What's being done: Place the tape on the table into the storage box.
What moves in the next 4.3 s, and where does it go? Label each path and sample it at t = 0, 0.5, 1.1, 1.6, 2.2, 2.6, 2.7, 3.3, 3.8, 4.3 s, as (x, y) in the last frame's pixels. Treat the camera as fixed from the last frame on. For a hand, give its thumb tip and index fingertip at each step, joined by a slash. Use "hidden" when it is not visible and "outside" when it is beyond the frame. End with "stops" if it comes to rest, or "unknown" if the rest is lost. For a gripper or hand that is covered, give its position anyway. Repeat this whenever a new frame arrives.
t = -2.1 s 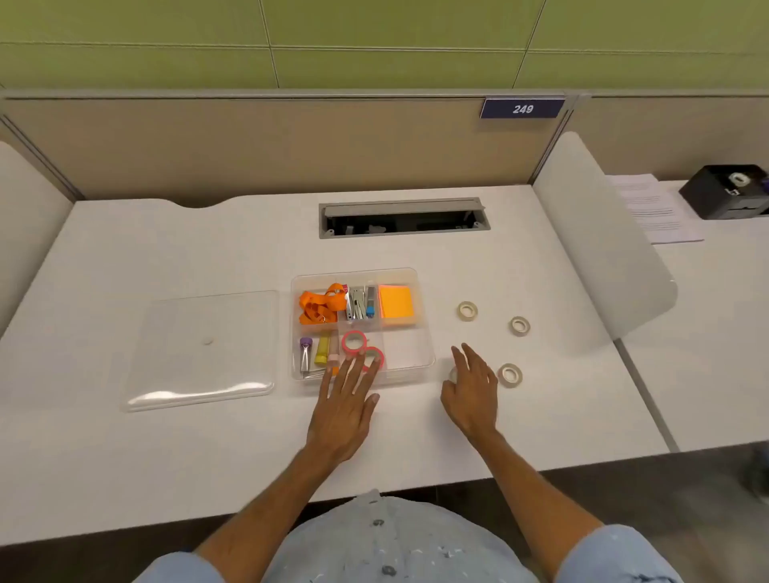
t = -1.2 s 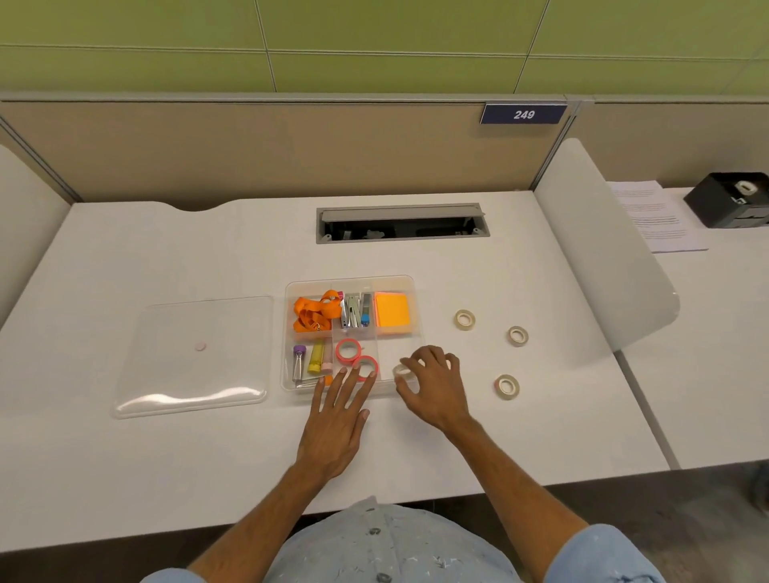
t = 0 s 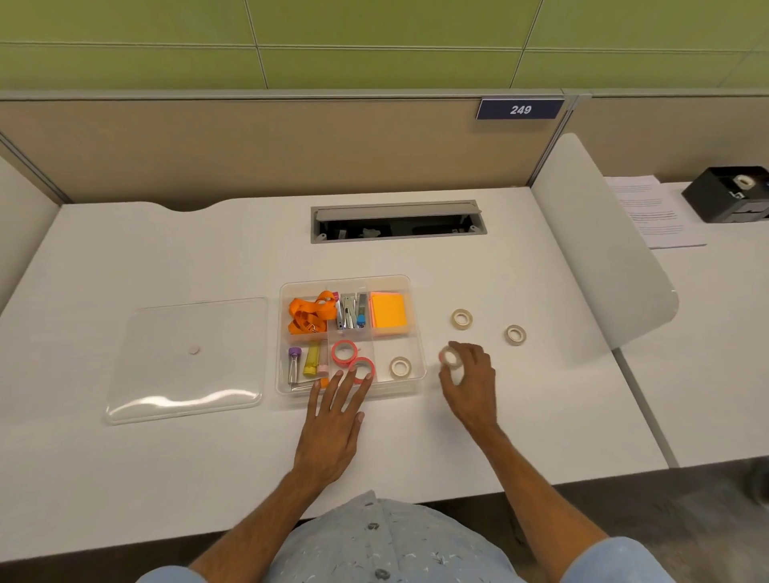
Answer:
small beige tape roll: (451, 357) (390, 345) stops
small beige tape roll: (461, 319) (461, 319) (462, 316) (458, 348) (408, 365) stops
small beige tape roll: (514, 334) (514, 334) (514, 334) (514, 334) (514, 334) (514, 334) (514, 332) (479, 351) (423, 341) (409, 364)
right hand: (443, 370)/(448, 348) (412, 368)/(415, 346) (459, 345)/(467, 318) (457, 356)/(461, 350) (404, 368)/(414, 347) (480, 355)/(492, 333) (490, 357)/(510, 332) (485, 362)/(483, 357) (430, 352)/(426, 351) (419, 360)/(413, 348)

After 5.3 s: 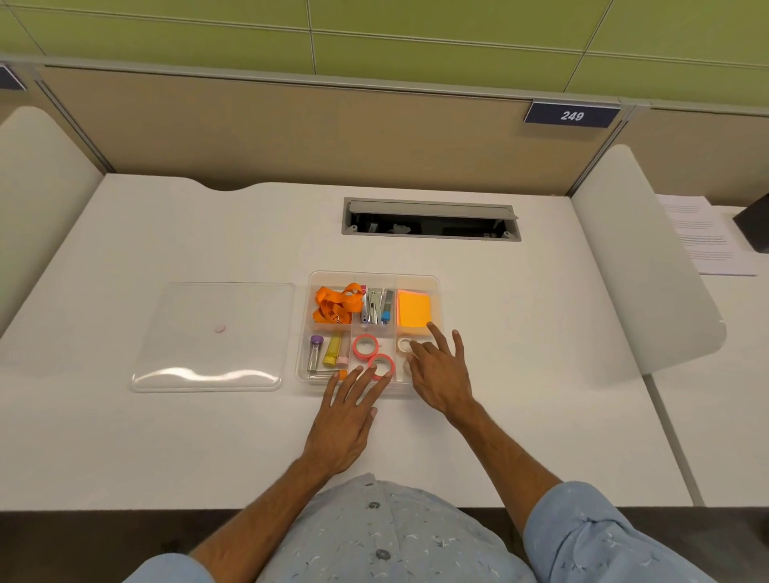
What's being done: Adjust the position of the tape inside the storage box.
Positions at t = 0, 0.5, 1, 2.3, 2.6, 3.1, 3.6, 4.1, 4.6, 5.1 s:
right hand: (412, 358)/(412, 345) (447, 349)/(433, 335) (422, 370)/(432, 364) (422, 342)/(428, 337) (422, 344)/(428, 338) (428, 343)/(430, 338) (428, 358)/(430, 342) (418, 359)/(432, 343) (432, 366)/(429, 354) (431, 363)/(431, 358)

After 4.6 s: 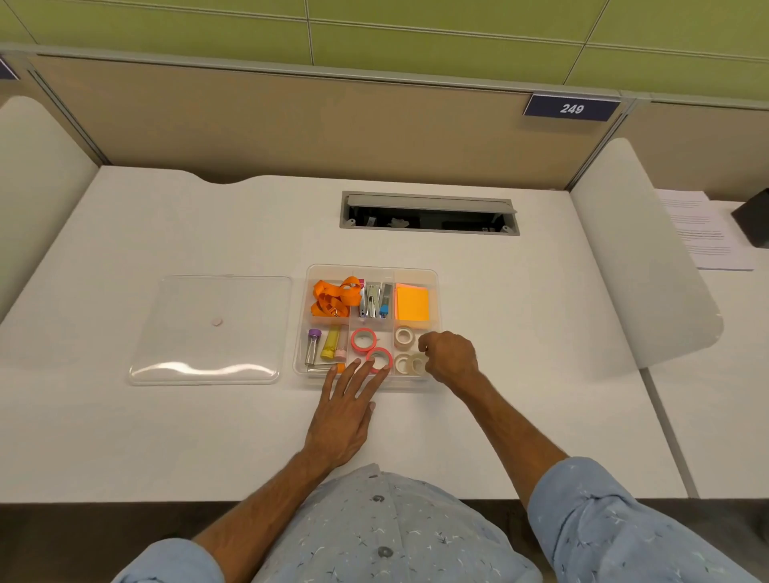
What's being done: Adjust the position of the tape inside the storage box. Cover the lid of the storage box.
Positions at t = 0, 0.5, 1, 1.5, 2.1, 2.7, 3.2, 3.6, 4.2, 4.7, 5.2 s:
clear plastic box lid: (216, 327) (216, 327) (216, 327) (216, 327) (216, 327) (216, 327) (216, 327) (216, 327) (213, 324) (208, 331) (180, 332)
left hand: (376, 401)/(380, 368) (378, 400)/(380, 367) (380, 402)/(380, 366) (379, 402)/(380, 367) (378, 399)/(380, 367) (380, 401)/(380, 368) (363, 390)/(364, 357) (262, 376)/(256, 343) (189, 396)/(189, 383) (180, 392)/(184, 388) (143, 377)/(142, 358)
right hand: (431, 359)/(427, 347) (429, 357)/(429, 351) (419, 351)/(423, 347) (418, 357)/(421, 350) (423, 348)/(425, 349) (416, 345)/(423, 336) (415, 320)/(413, 313) (300, 340)/(285, 310) (236, 381)/(232, 368) (265, 352)/(233, 332) (253, 331)/(233, 311)

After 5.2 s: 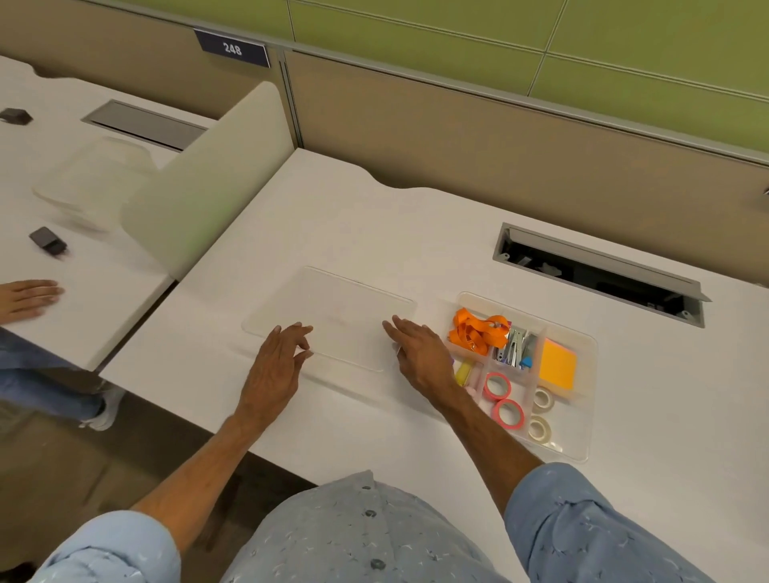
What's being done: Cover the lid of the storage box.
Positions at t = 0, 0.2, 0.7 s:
clear plastic box lid: (333, 317) (318, 311) (337, 303)
left hand: (303, 351)/(306, 333) (276, 314)/(241, 286) (279, 293)/(259, 276)
right hand: (401, 342)/(388, 316) (400, 329)/(386, 309) (411, 321)/(404, 313)

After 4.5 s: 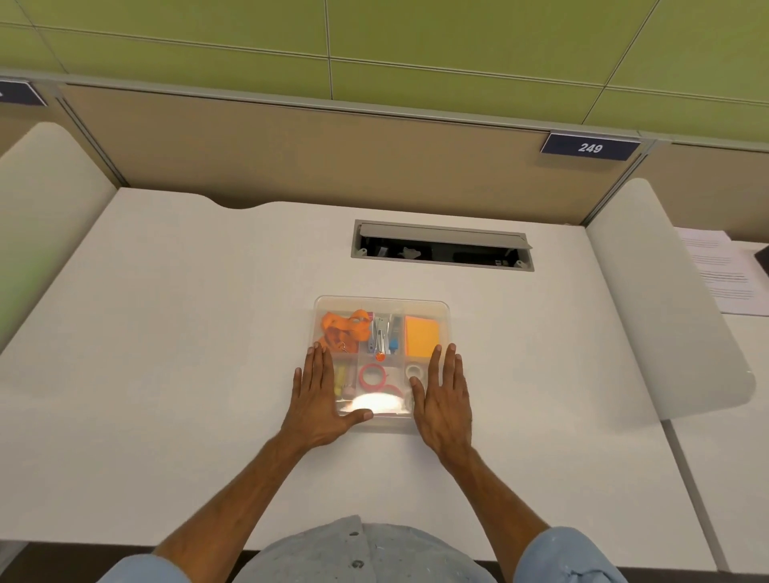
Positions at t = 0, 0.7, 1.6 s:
left hand: (373, 409)/(325, 347) (354, 331)/(339, 298) (365, 333)/(347, 298)
right hand: (416, 379)/(441, 348) (415, 322)/(421, 295) (402, 322)/(416, 294)

